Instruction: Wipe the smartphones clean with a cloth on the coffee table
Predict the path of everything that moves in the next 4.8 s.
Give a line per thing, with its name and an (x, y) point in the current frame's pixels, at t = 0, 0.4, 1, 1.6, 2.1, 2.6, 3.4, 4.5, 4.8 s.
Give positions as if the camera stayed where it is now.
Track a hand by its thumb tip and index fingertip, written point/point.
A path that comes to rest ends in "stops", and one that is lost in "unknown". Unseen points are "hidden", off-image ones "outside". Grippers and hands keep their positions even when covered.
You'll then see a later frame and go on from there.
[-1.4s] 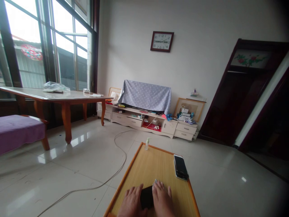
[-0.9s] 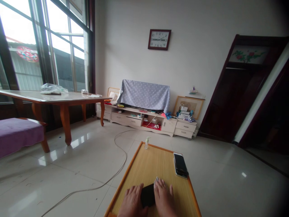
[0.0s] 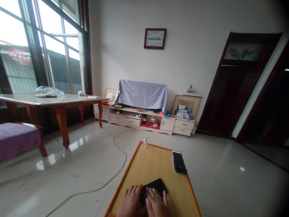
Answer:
small white wiping cloth: (149, 190) (151, 191) (152, 193) (153, 196) (153, 194) (151, 194) (161, 186) (159, 183) (151, 188)
right hand: (147, 199)/(145, 192) (149, 200)/(147, 192) (150, 203)/(148, 195) (152, 203)/(149, 197) (153, 202)/(149, 197) (152, 202)/(148, 197) (161, 191)/(156, 188) (159, 189)/(155, 186) (151, 195)/(147, 190)

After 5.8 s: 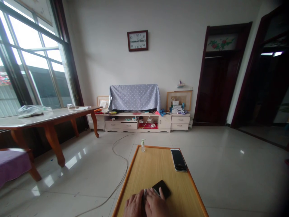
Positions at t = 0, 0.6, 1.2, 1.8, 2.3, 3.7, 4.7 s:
small white wiping cloth: (146, 192) (159, 184) (157, 187) (155, 186) (153, 194) (160, 196) (150, 199)
right hand: (148, 199)/(143, 193) (159, 189)/(156, 185) (155, 195)/(152, 189) (154, 193)/(150, 187) (152, 202)/(148, 195) (160, 204)/(155, 197) (148, 208)/(144, 201)

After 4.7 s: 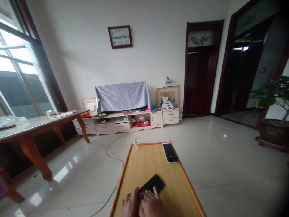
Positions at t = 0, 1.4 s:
small white wiping cloth: (143, 195) (147, 189)
right hand: (141, 204)/(137, 198) (146, 197)/(142, 193)

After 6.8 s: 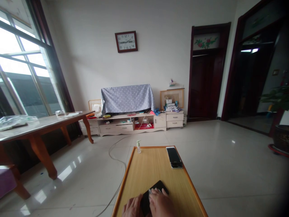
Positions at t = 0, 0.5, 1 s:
small white wiping cloth: (151, 192) (147, 194) (145, 196)
right hand: (152, 198)/(148, 195) (147, 202)/(142, 196) (144, 205)/(139, 198)

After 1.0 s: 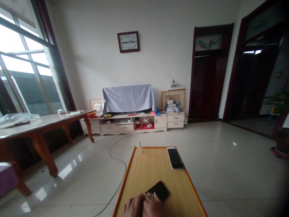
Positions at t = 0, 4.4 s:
small white wiping cloth: (145, 197) (152, 192)
right hand: (145, 205)/(140, 198) (153, 201)/(147, 197)

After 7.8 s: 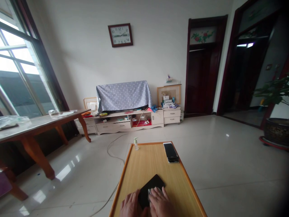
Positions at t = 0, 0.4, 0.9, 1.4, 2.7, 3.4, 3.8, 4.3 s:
small white wiping cloth: (150, 192) (150, 193) (155, 187) (156, 185) (148, 197) (148, 196) (149, 194) (154, 188)
right hand: (152, 202)/(148, 194) (152, 202)/(147, 195) (156, 195)/(151, 189) (157, 193)/(152, 188) (149, 210)/(143, 204) (150, 206)/(144, 202) (150, 203)/(146, 197) (155, 195)/(150, 190)

